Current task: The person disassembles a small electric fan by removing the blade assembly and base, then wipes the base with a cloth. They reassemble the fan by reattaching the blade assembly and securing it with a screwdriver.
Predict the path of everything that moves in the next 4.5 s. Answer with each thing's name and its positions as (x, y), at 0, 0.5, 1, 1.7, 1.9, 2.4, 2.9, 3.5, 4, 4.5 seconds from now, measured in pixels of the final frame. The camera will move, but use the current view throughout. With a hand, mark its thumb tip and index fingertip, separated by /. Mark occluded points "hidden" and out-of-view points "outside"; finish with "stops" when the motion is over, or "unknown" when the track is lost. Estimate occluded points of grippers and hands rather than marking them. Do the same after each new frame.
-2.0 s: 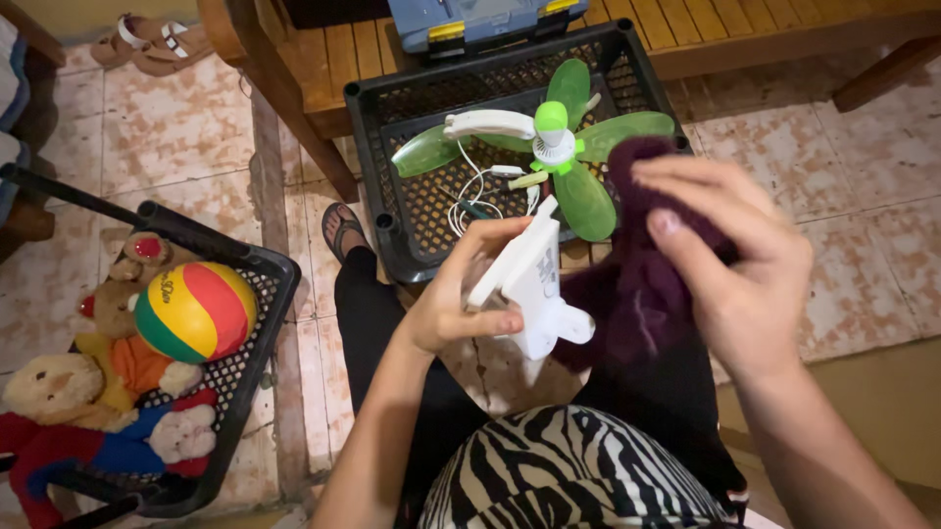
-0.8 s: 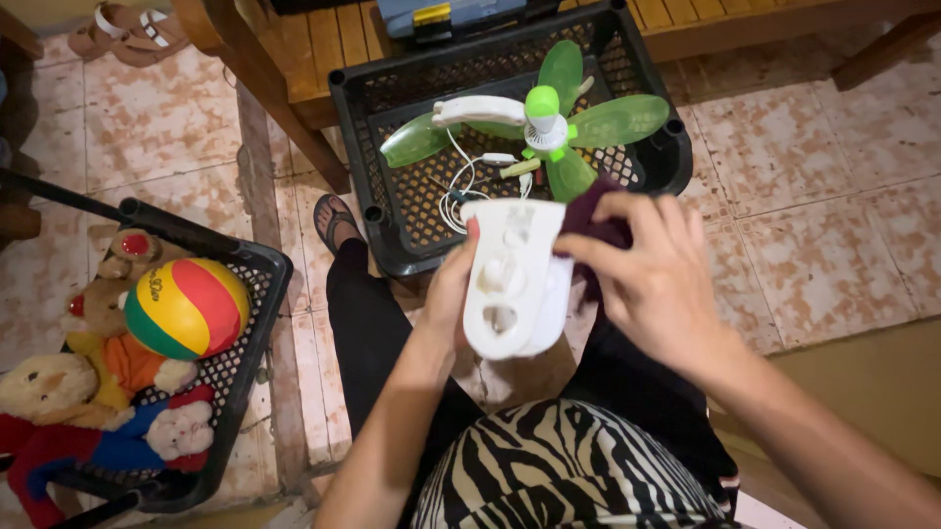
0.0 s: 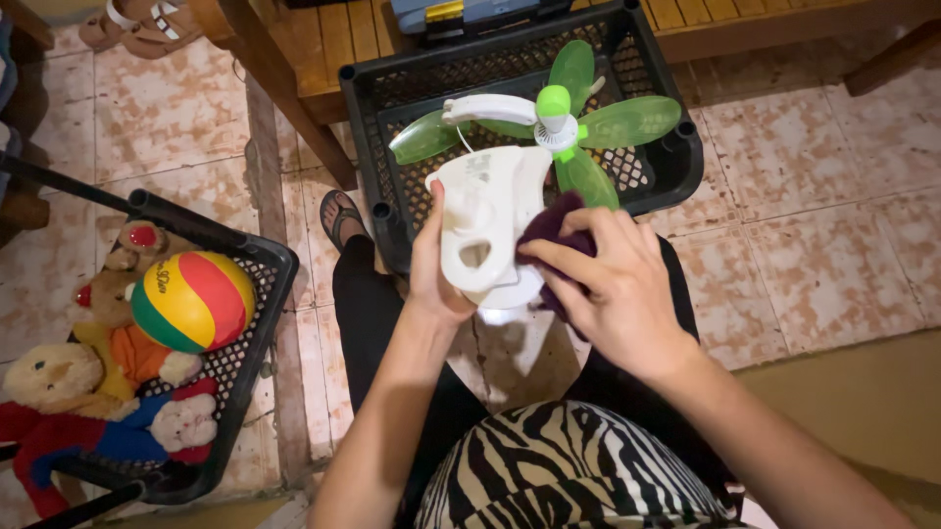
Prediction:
white plastic fan clip base: (490, 220) (469, 180) (434, 204) (363, 224) (375, 232) (400, 245) (404, 220) (435, 235) (450, 234) (451, 224)
green-bladed fan head with white arm: (556, 129) (556, 129) (556, 129) (556, 129) (556, 129) (546, 111) (552, 38) (610, 57) (624, 89) (629, 100)
dark purple cloth: (556, 242) (578, 308) (487, 293) (589, 193) (572, 199) (568, 184) stops
left hand: (432, 180)/(503, 166) (408, 163)/(458, 134) (374, 205)/(446, 173) (306, 227)/(351, 192) (320, 225)/(364, 193) (372, 225)/(410, 217) (356, 187)/(394, 187) (409, 191)/(442, 207) (433, 184)/(451, 209) (423, 214)/(417, 201)
right hand: (546, 277)/(532, 247) (579, 286)/(585, 257) (504, 316)/(469, 285) (662, 145)/(650, 135) (605, 141)/(602, 111) (489, 136)/(484, 104) (507, 113)/(443, 78) (545, 169)/(460, 133) (543, 191)/(471, 156) (543, 193)/(478, 157)

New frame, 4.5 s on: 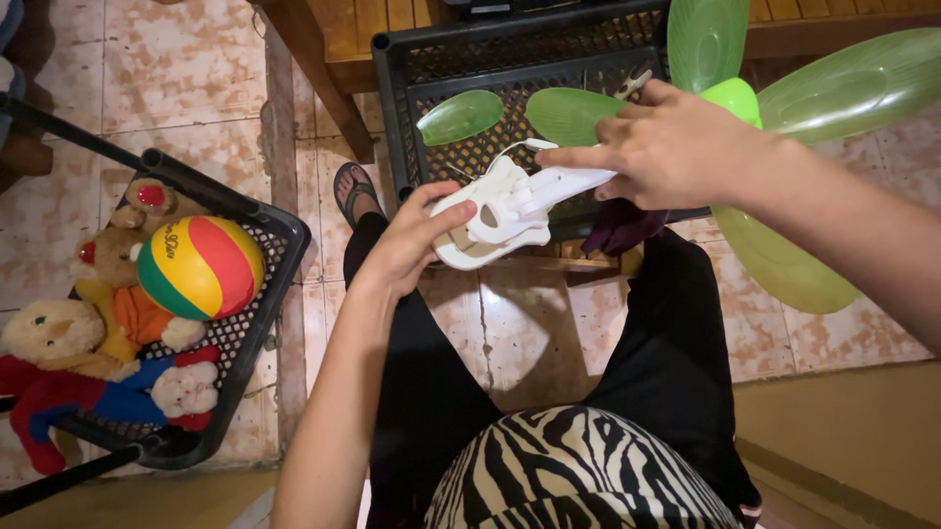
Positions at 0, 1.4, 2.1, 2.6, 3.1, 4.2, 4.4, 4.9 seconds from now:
white plastic fan clip base: (491, 220) (518, 214) (479, 142) (500, 126) (546, 108) (527, 62) (515, 70) (518, 58)
green-bladed fan head with white arm: (720, 118) (707, 127) (665, 141) (595, 191) (580, 202) (554, 204) (549, 204) (558, 203)
left hand: (466, 208)/(456, 190) (504, 202)/(489, 189) (488, 181)/(470, 119) (512, 150)/(511, 82) (547, 140)/(561, 48) (535, 97)/(487, 61) (528, 105)/(481, 73) (522, 88)/(478, 45)
right hand: (603, 203)/(537, 156) (599, 193)/(547, 164) (571, 175)/(538, 124) (540, 167)/(547, 108) (556, 144)/(575, 108) (613, 60)/(580, 66) (579, 91)/(573, 63) (582, 74)/(571, 50)

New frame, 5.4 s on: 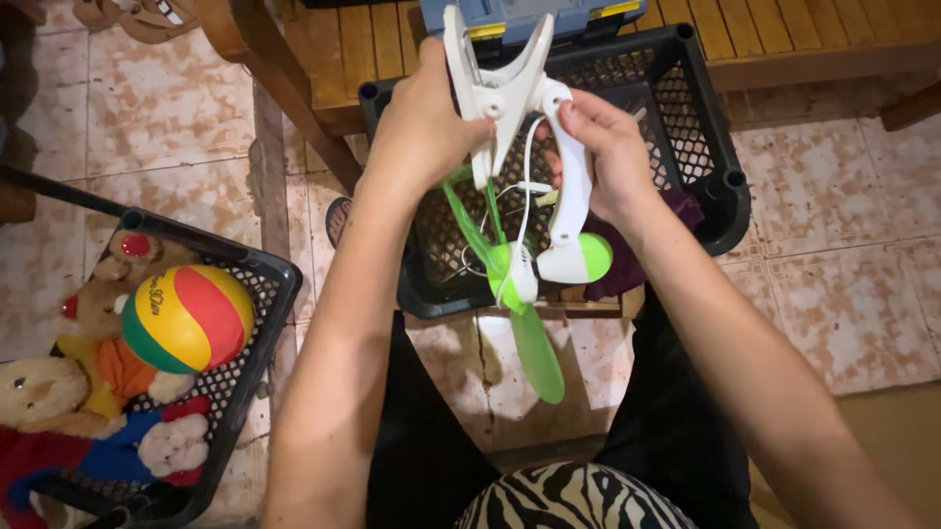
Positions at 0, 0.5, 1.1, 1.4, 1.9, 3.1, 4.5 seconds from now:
white plastic fan clip base: (493, 88) (526, 97) (548, 87) (551, 92) (556, 102) (542, 32) (538, 102)
green-bladed fan head with white arm: (529, 270) (525, 274) (515, 253) (520, 249) (524, 252) (523, 279) (493, 283)
small metal bolt: hidden outside outside hidden hidden hidden (590, 132)
left hand: (491, 127)/(451, 58) (492, 115)/(484, 121) (460, 12)/outside (467, 11)/(466, 9) (576, 63)/(584, 50) (609, 114)/(611, 104) (612, 186)/(587, 130)
right hand: (565, 106)/(541, 94) (593, 110)/(570, 124) (612, 110)/(584, 112) (610, 117)/(587, 119) (613, 125)/(589, 122) (629, 127)/(600, 118) (613, 137)/(593, 137)

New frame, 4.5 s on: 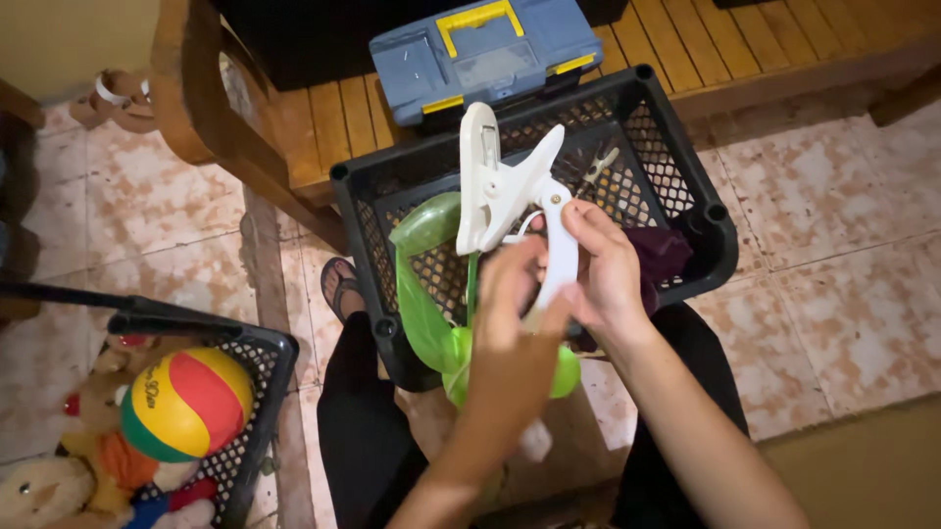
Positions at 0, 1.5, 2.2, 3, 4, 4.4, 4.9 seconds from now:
white plastic fan clip base: (497, 179) (361, 215) (358, 245) (363, 230) (350, 228) (363, 217) (361, 214)
green-bladed fan head with white arm: (473, 367) (478, 318) (454, 345) (441, 334) (437, 352) (438, 350) (457, 353)
left hand: (572, 284)/(540, 228) (382, 263)/(408, 235) (371, 292)/(391, 282) (360, 291)/(384, 280) (373, 286)/(409, 267) (381, 278)/(422, 266) (397, 254)/(432, 230)
right hand: (576, 208)/(557, 207) (389, 301)/(385, 243) (434, 74)/(429, 65) (418, 190)/(417, 181) (389, 314)/(351, 272) (408, 301)/(396, 269) (447, 270)/(437, 239)

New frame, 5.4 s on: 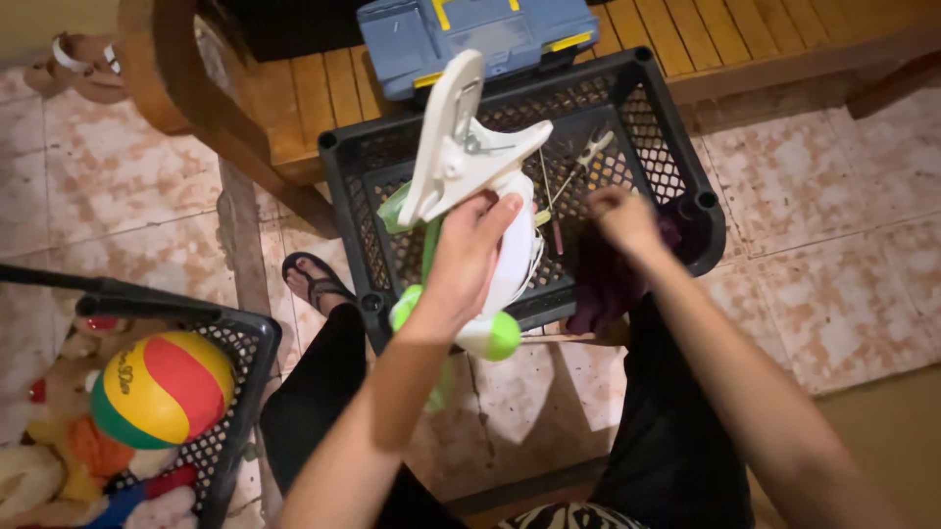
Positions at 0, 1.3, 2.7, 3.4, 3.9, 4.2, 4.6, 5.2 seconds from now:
white plastic fan clip base: (463, 147) (339, 93) (425, 146) (643, 203) (661, 237) (633, 224) (624, 215) (629, 209)
green-bladed fan head with white arm: (456, 320) (436, 310) (418, 299) (489, 266) (512, 269) (484, 270) (471, 276) (481, 272)
green-handled screwdriver: hidden (503, 246) (509, 167) (682, 234) (719, 307) (694, 304) (696, 289) (684, 274)
left hand: (511, 205)/(524, 202) (406, 111)/(424, 96) (466, 171)/(480, 173) (634, 250)/(623, 240) (653, 268)/(631, 256) (622, 256)/(622, 247) (613, 249)/(614, 239) (618, 242)/(611, 240)
right hand: (591, 199)/(590, 193) (526, 256)/(521, 243) (509, 172)/(510, 163) (690, 267)/(693, 261) (746, 326)/(745, 314) (718, 323)/(722, 308) (717, 305)/(723, 290) (691, 293)/(706, 276)

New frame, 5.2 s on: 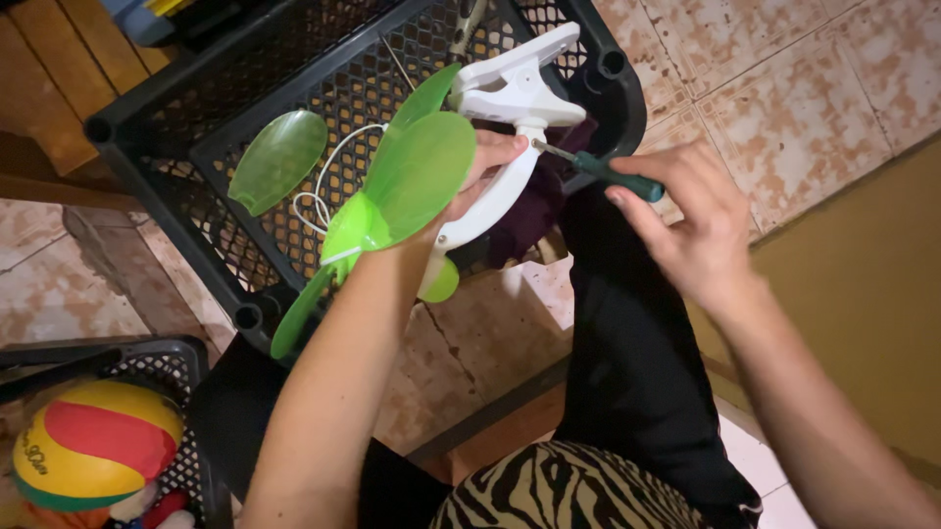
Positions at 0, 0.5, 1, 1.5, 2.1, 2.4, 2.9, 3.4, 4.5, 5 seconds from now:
white plastic fan clip base: (520, 85) (508, 77) (506, 73) (501, 61) (484, 63) (477, 71) (458, 63) (451, 61) (442, 63) (445, 56)
green-bladed fan head with white arm: (357, 235) (359, 239) (361, 241) (364, 246) (357, 257) (361, 267) (348, 268) (356, 269) stops
green-handled screwdriver: (600, 169) (575, 145) (577, 128) (573, 131) (563, 140) (554, 150) (515, 134) (531, 132) (518, 137) (523, 129)
small metal bolt: (537, 143) (528, 137) (527, 130) (524, 125) (511, 127) (506, 136) (488, 124) stops
left hand: (517, 137)/(511, 135) (515, 135)/(511, 145) (514, 144)/(503, 142) (515, 137)/(500, 119) (508, 145)/(489, 124) (504, 153)/(470, 132) (493, 143)/(470, 123) (493, 144)/(453, 123) (486, 138)/(448, 113) (490, 138)/(450, 114)
right hand: (614, 192)/(626, 166) (605, 162)/(630, 135) (593, 132)/(632, 129) (590, 134)/(621, 134) (571, 172)/(595, 127) (553, 140)/(569, 137) (575, 175)/(541, 125) (539, 134)/(560, 128) (527, 141)/(544, 143) (528, 134)/(545, 149)

